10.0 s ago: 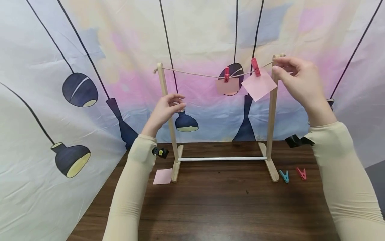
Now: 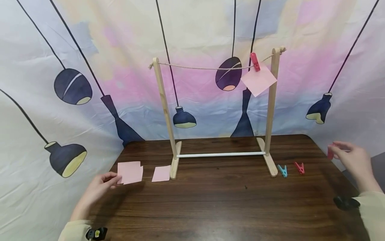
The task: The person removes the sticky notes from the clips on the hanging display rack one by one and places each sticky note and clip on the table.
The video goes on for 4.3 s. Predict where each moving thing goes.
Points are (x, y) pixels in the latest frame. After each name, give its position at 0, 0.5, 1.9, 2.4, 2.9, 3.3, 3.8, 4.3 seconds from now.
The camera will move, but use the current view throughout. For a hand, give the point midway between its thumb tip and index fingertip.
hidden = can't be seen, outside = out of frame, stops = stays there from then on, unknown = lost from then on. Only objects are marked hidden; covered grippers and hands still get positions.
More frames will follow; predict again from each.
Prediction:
pink sticky note: (129, 172) (127, 185) (124, 200) stops
red clothespin: (331, 151) (331, 162) (323, 171) stops
left hand: (116, 179) (112, 190) (108, 205) (107, 206) (107, 198) (116, 181) (131, 158) (149, 141)
right hand: (331, 145) (330, 155) (321, 165) (320, 165) (320, 160) (318, 148) (312, 138) (301, 127)

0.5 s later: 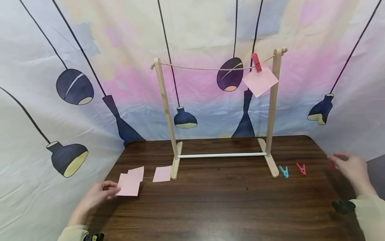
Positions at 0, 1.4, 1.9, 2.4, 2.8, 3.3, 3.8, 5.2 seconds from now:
pink sticky note: (128, 185) (125, 200) stops
red clothespin: (333, 163) (325, 172) stops
left hand: (113, 190) (109, 205) (108, 206) (108, 198) (117, 181) (132, 158) (150, 141) (204, 99)
right hand: (331, 156) (322, 166) (322, 166) (322, 161) (320, 149) (313, 139) (302, 127) (285, 74)

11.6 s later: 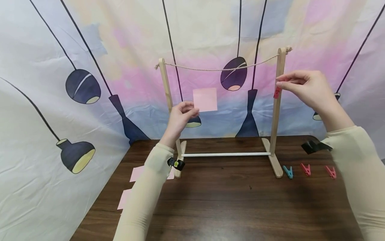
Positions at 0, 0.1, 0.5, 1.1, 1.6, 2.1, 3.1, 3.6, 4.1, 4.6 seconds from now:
pink sticky note: (205, 100) (201, 101) (182, 108) (164, 122) (159, 145) (159, 161) (162, 183) (162, 188) (161, 190) (160, 192)
red clothespin: (277, 91) (280, 94) (289, 103) (298, 120) (300, 138) (300, 153) (300, 181) (300, 188) stops
left hand: (193, 107) (188, 108) (169, 115) (151, 128) (146, 152) (146, 166) (148, 187) (146, 193) (146, 196) (145, 199)
right hand: (273, 82) (275, 85) (284, 95) (293, 112) (294, 129) (294, 144) (290, 174) (288, 179) stops

